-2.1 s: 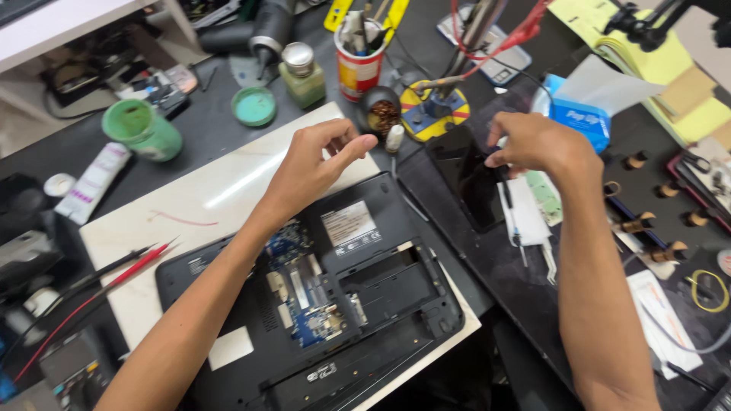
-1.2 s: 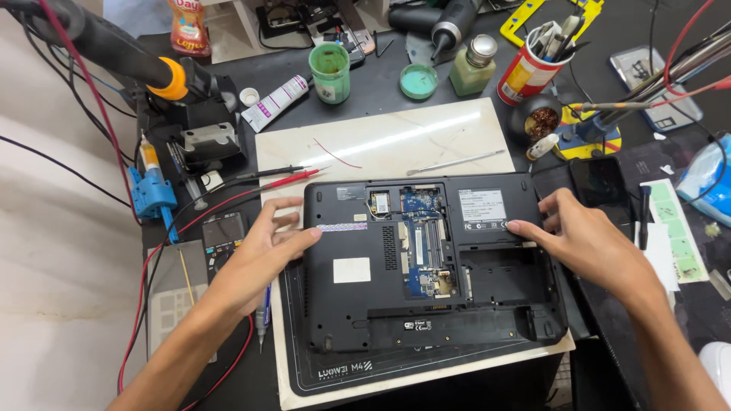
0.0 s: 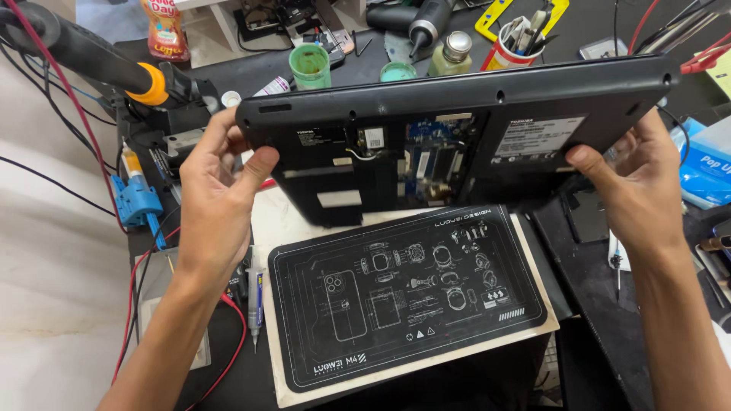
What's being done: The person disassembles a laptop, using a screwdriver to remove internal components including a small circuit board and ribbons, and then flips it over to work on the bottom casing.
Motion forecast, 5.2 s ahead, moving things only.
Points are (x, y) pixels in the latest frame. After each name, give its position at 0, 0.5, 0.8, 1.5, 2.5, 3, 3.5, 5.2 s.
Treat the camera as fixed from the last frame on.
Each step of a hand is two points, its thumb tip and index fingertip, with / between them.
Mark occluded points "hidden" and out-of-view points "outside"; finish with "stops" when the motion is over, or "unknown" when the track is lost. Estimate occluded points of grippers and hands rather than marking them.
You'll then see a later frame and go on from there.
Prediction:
black Toshiba laptop: (440, 143) (435, 131) (433, 130) (419, 134) (441, 215) (440, 224) (434, 227) (403, 167)
left hand: (280, 150)/(268, 110) (279, 145)/(257, 100) (282, 141)/(259, 91) (277, 157)/(261, 92) (386, 218)/(387, 204) (381, 223)/(383, 214) (391, 214)/(389, 201) (384, 45)/(386, 43)
right hand: (566, 157)/(591, 104) (548, 157)/(575, 114) (539, 147)/(569, 107) (503, 144)/(544, 89) (508, 268)/(525, 252) (506, 298)/(513, 284) (495, 316)/(496, 310) (487, 316)/(487, 298)

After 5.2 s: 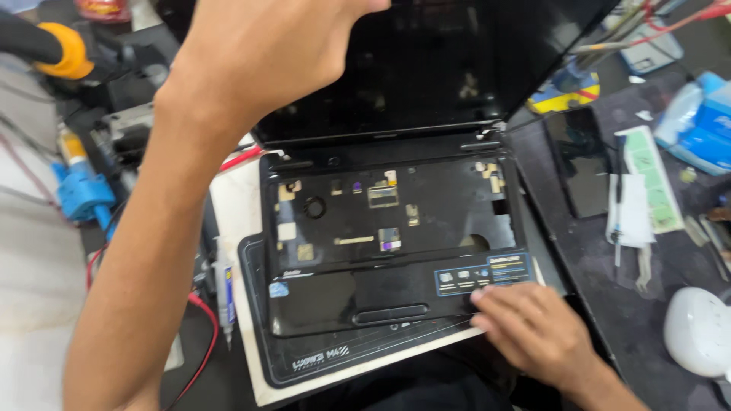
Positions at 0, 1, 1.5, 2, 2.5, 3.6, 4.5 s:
black precision screwdriver with blue cap: (619, 199) (537, 215) (511, 298) (530, 163) (542, 137) (568, 136) (553, 150)
left hand: (348, 8)/(351, 4) outside unknown
right hand: (483, 310)/(484, 293) (544, 243)/(538, 215) (468, 305)/(467, 257) (543, 190)/(533, 157) (534, 140)/(592, 93) (543, 154)/(596, 113) (562, 147)/(606, 115)

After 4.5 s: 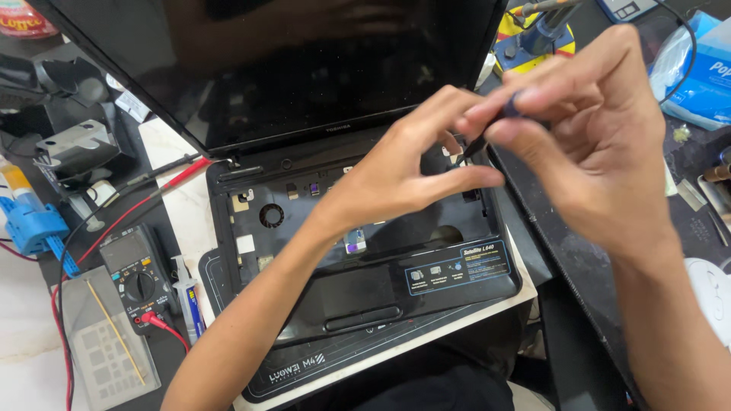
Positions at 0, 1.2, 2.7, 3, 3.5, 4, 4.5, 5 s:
black precision screwdriver with blue cap: (477, 142) (482, 132) (507, 93) (499, 95) (487, 101) (486, 98) (480, 98) (483, 103)
left hand: (489, 187)/(496, 116) (450, 204)/(444, 157) (462, 153)/(452, 104) (455, 123)/(452, 105) (469, 140)/(472, 112) (467, 136)/(488, 105) (490, 126)/(452, 104) (482, 147)/(482, 96)
right hand: (499, 132)/(540, 92) (492, 143)/(532, 81) (525, 96)/(597, 42) (514, 92)/(574, 36) (498, 97)/(552, 47) (464, 99)/(514, 63) (471, 98)/(511, 71) (485, 90)/(521, 58)

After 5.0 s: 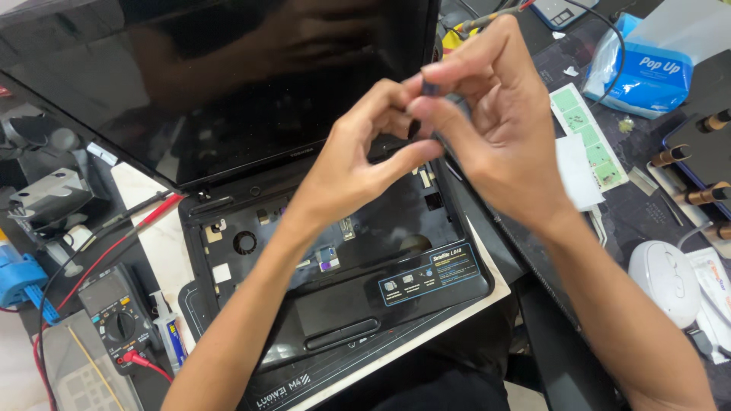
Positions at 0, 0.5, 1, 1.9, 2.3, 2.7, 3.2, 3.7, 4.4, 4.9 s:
black precision screwdriver with blue cap: (418, 119) (408, 112) (406, 118) (418, 104) (452, 85) (444, 98) (557, 126) (674, 115) (671, 100) (659, 106)
left hand: (426, 159)/(420, 112) (417, 139)/(414, 120) (431, 147)/(397, 129) (393, 177)/(384, 170) (405, 167)/(377, 159) (435, 166)/(393, 146) (548, 154)/(539, 148) (674, 136)/(645, 132) (677, 118)/(668, 115) (664, 118)/(662, 108)
right hand: (416, 108)/(441, 77) (397, 137)/(419, 94) (393, 128)/(425, 85) (439, 91)/(475, 44) (482, 57)/outside (451, 72)/outside (595, 114)/(608, 61) (624, 182)/(638, 165) (644, 199)/(641, 191) (639, 192)/(642, 151)

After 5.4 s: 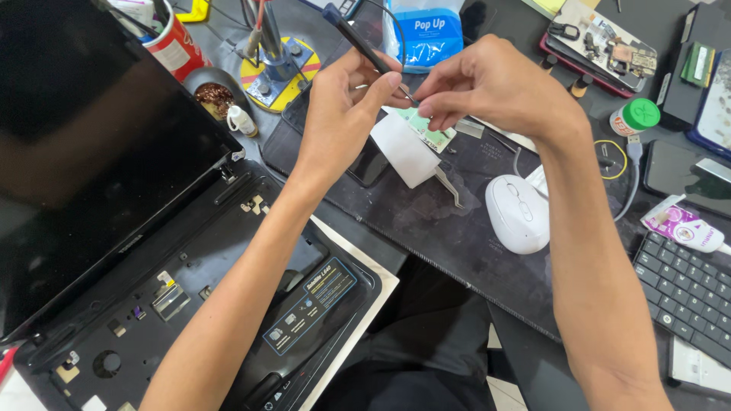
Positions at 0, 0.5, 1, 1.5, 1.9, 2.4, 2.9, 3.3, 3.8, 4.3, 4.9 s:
black precision screwdriver with blue cap: (383, 71) (375, 76) (379, 81) (376, 80) (357, 59) (358, 62) (379, 77) (369, 76) (353, 68) (353, 71) (363, 78)
left hand: (395, 75)/(396, 68) (377, 69)/(382, 73) (386, 82)/(388, 81) (384, 78)/(385, 77) (362, 59)/(365, 54) (367, 62)/(369, 57) (384, 80)/(388, 72) (377, 76)/(377, 76) (359, 63)/(360, 72) (358, 67)/(363, 69) (366, 73)/(369, 74)
right hand: (427, 108)/(420, 101) (418, 97)/(420, 94) (448, 127)/(446, 121) (447, 107)/(447, 103) (444, 120)/(446, 118) (419, 83)/(415, 79) (400, 132)/(403, 121) (402, 116)/(403, 105) (395, 94)/(404, 92) (410, 87)/(411, 86) (441, 115)/(444, 113)

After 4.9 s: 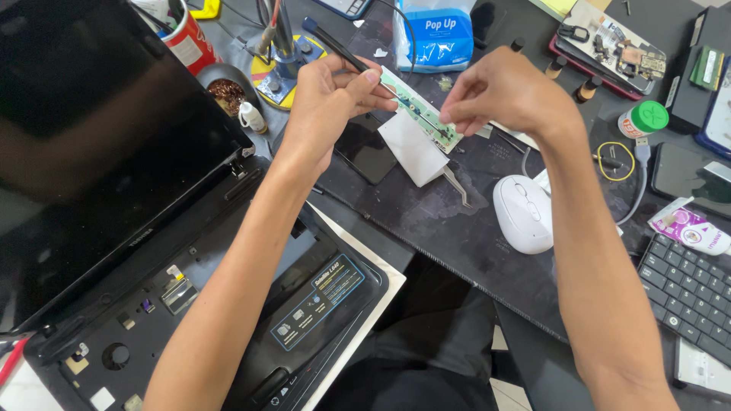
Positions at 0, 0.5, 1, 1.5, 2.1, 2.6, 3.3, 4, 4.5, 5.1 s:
black precision screwdriver with blue cap: (370, 76) (372, 77) (372, 77) (353, 66) (385, 90) (386, 90) (378, 89) (384, 92) (387, 98) (275, 194)
left hand: (374, 72)/(377, 73) (377, 74)/(379, 75) (377, 72)/(378, 75) (357, 62)/(360, 68) (390, 90)/(392, 91) (390, 89)/(393, 90) (383, 88)/(383, 85) (387, 89)/(390, 89) (399, 101)/(404, 97) (286, 227)/(276, 197)
right hand: (448, 114)/(450, 112) (452, 115)/(449, 115) (415, 120)/(414, 107) (404, 93)/(405, 89) (452, 124)/(451, 122) (422, 110)/(419, 116) (433, 105)/(437, 108) (434, 135)/(449, 120) (434, 71)/(438, 80) (279, 202)/(264, 172)

